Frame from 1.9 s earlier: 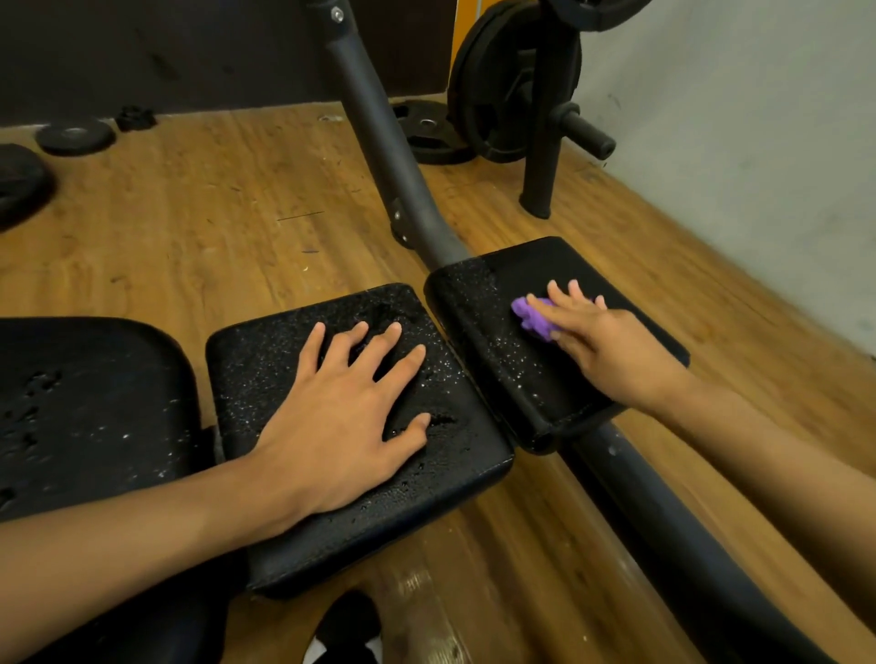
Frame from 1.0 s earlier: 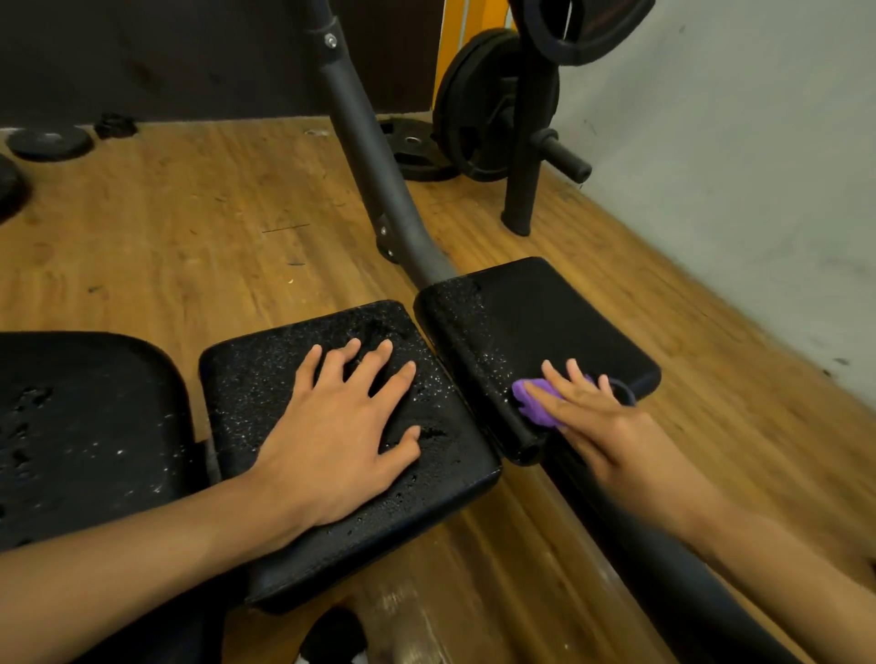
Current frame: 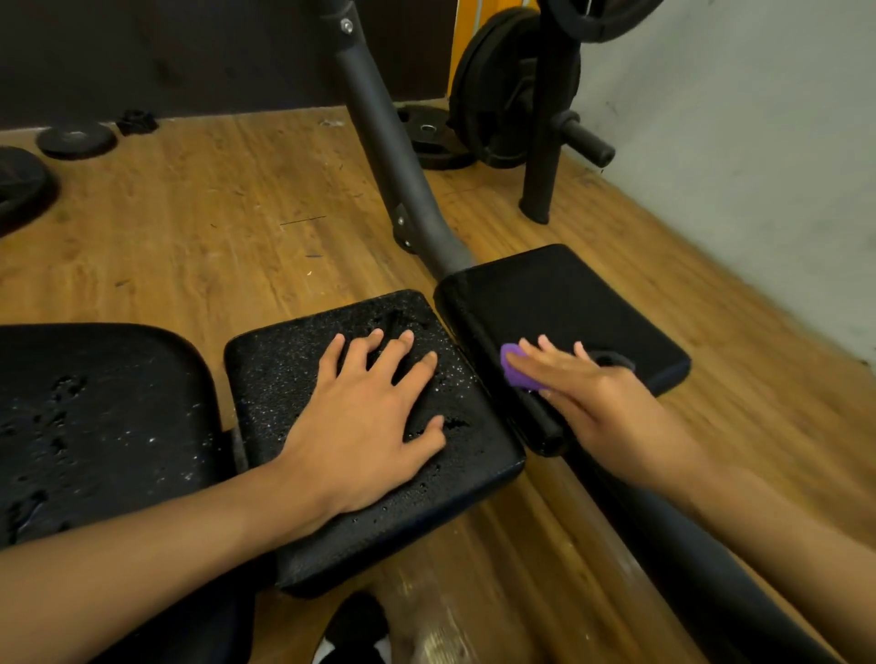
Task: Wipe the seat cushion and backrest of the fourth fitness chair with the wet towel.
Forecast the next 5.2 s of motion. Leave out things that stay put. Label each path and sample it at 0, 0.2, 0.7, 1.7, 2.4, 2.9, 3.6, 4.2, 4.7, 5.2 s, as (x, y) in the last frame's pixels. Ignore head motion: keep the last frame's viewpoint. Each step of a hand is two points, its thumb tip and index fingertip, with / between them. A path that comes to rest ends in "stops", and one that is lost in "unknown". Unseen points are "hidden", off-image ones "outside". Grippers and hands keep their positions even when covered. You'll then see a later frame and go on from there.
small purple towel: (519, 366) (525, 389) (437, 273) (434, 295) (518, 424) (439, 297) (601, 328) (500, 362) (467, 254) (520, 374)
right hand: (544, 393)/(511, 348) (556, 419)/(516, 371) (455, 267)/(431, 261) (449, 295)/(428, 282) (532, 433)/(486, 379) (463, 304)/(436, 274) (619, 342)/(594, 305) (523, 368)/(496, 318) (485, 260)/(462, 241) (542, 399)/(511, 347)

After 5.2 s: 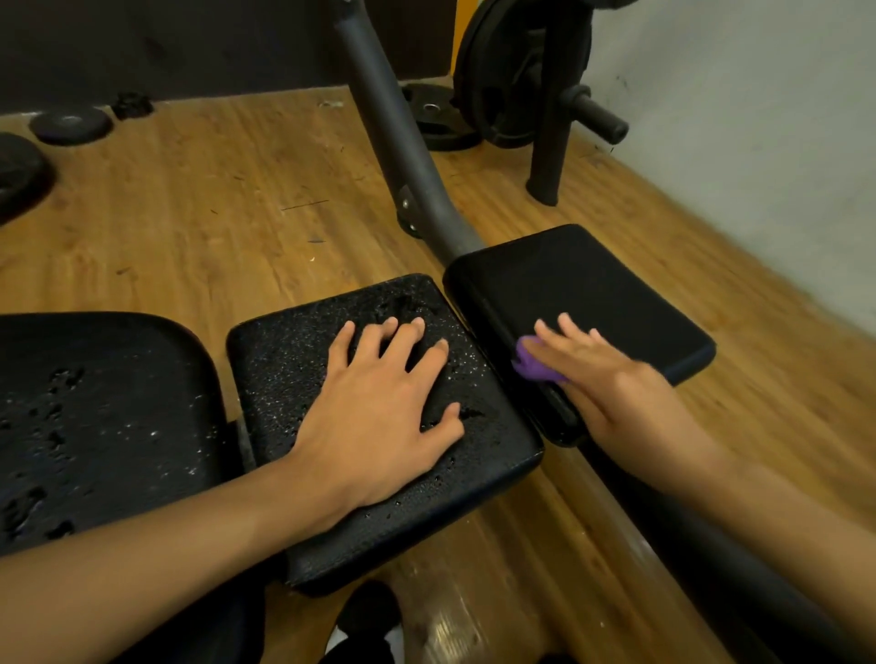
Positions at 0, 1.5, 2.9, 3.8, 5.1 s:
small purple towel: (535, 361) hidden (545, 224) hidden (518, 232)
right hand: (559, 388)/(525, 333) (480, 233)/(473, 247) (504, 219)/(519, 241) (425, 232)/(453, 270) (488, 231)/(510, 233)

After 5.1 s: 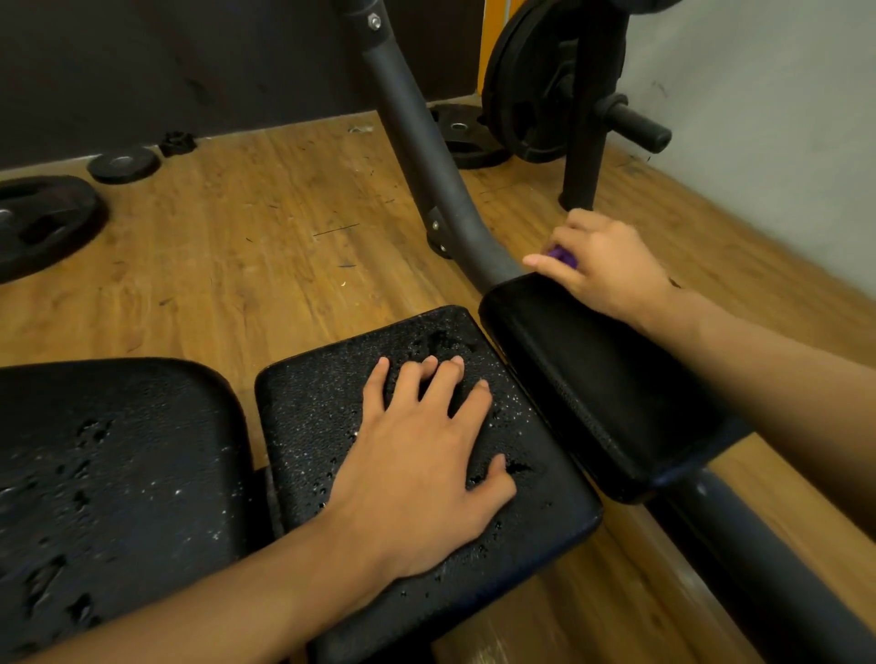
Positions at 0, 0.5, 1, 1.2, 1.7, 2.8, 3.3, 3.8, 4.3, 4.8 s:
small purple towel: (561, 256) (630, 396) (570, 561) (570, 545) (607, 493) (429, 585) (488, 540) (469, 562) (449, 567) (496, 531)
left hand: (501, 458)/(476, 395) (507, 451)/(486, 381) (385, 548)/(425, 471) (379, 542)/(424, 465) (388, 554)/(429, 468) (389, 547)/(429, 468) stops
right hand: (528, 257)/(551, 257) (618, 349)/(594, 352) (540, 576)/(593, 540) (541, 577)/(603, 545) (595, 523)/(636, 487) (439, 615)/(451, 536) (500, 573)/(510, 510) (482, 592)/(499, 520) (454, 608)/(469, 534) (509, 560)/(536, 502)

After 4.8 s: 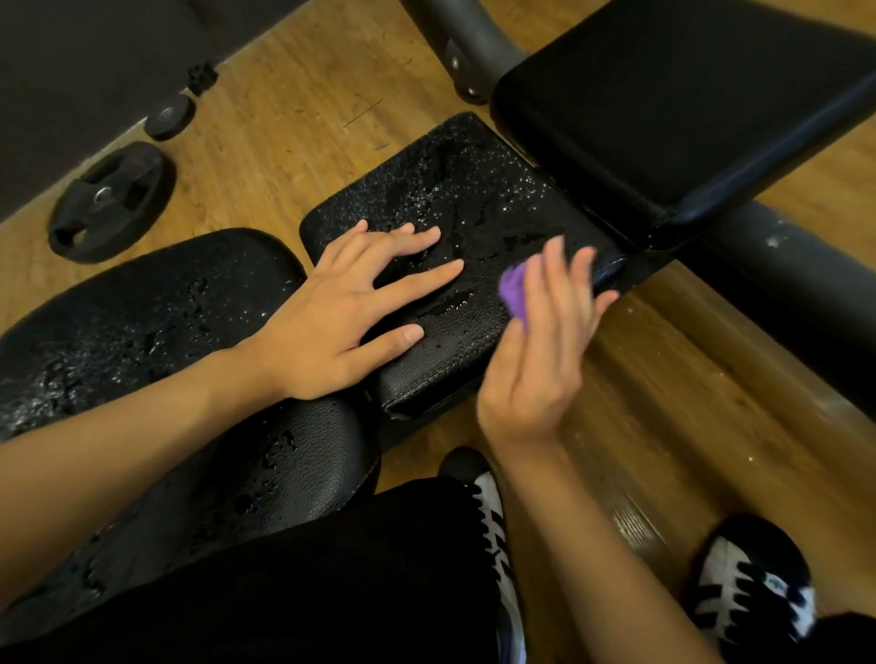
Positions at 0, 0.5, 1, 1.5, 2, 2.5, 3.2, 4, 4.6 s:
small purple towel: (516, 289) (477, 331) (577, 211) (557, 204) (498, 146) (459, 118) (500, 153) (573, 211) (444, 111)
left hand: (422, 316)/(451, 256) (424, 318)/(453, 258) (424, 323)/(454, 260) (336, 329)/(325, 292) (320, 345)/(316, 300) stops
right hand: (530, 308)/(552, 257) (468, 359)/(484, 305) (567, 223)/(573, 187) (570, 238)/(566, 171) (504, 175)/(496, 101) (478, 143)/(475, 101) (537, 177)/(505, 126) (603, 255)/(587, 184) (476, 127)/(459, 120)

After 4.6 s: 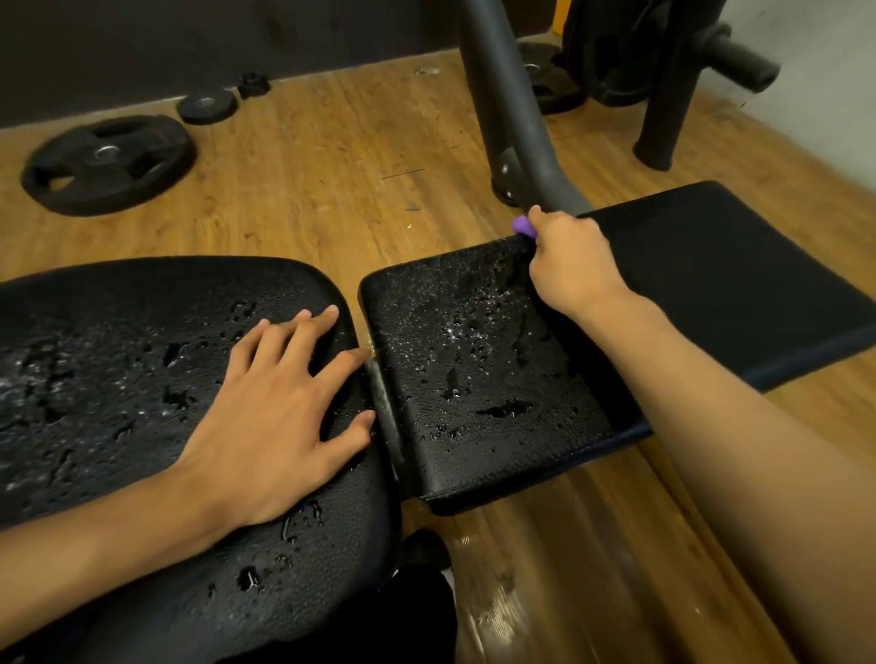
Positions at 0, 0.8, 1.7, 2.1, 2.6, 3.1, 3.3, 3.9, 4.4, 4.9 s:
small purple towel: (524, 226) (553, 278) (550, 351) (480, 233) (558, 376) (474, 235) (470, 234) (508, 344) (442, 249) (502, 394)
right hand: (549, 250)/(533, 236) (574, 302)/(559, 280) (575, 383)/(544, 334) (497, 236)/(486, 221) (572, 424)/(553, 362) (488, 243)/(484, 236) (482, 240)/(477, 232) (518, 375)/(510, 316) (452, 240)/(456, 252) (514, 436)/(499, 376)

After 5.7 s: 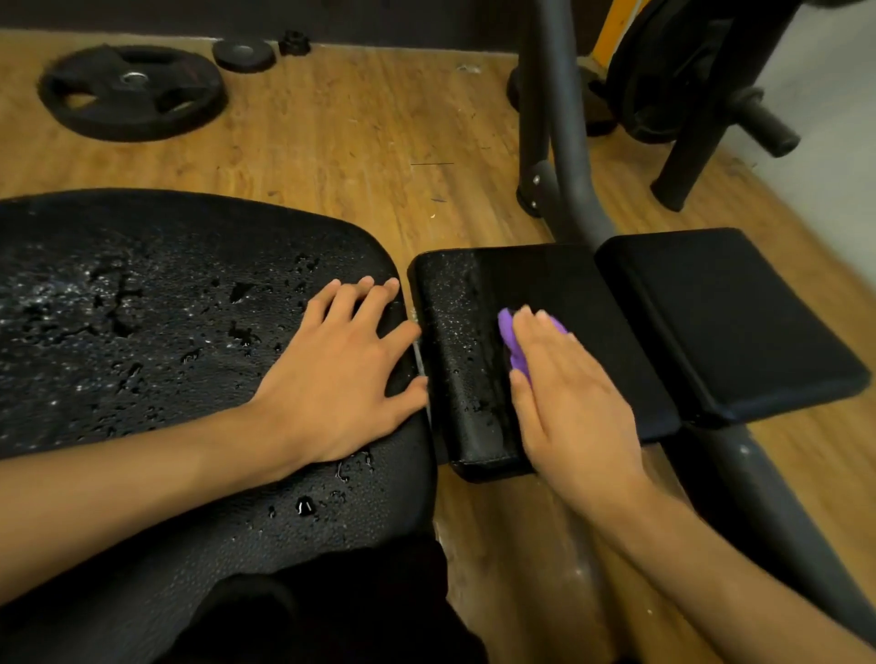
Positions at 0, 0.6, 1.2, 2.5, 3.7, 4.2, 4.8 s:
small purple towel: (516, 338) (532, 352) (548, 366) (483, 332) (438, 273) (437, 282) (425, 293)
left hand: (428, 379)/(407, 339) (424, 380)/(404, 341) (429, 379)/(407, 341) (427, 379)/(405, 341) (415, 362)/(381, 310) (397, 354)/(377, 307) (398, 355)/(379, 305)
right hand: (521, 372)/(523, 320) (517, 231)/(527, 228) (540, 402)/(552, 345) (481, 364)/(483, 305) (443, 300)/(439, 253) (418, 338)/(410, 302) (428, 314)/(439, 250)

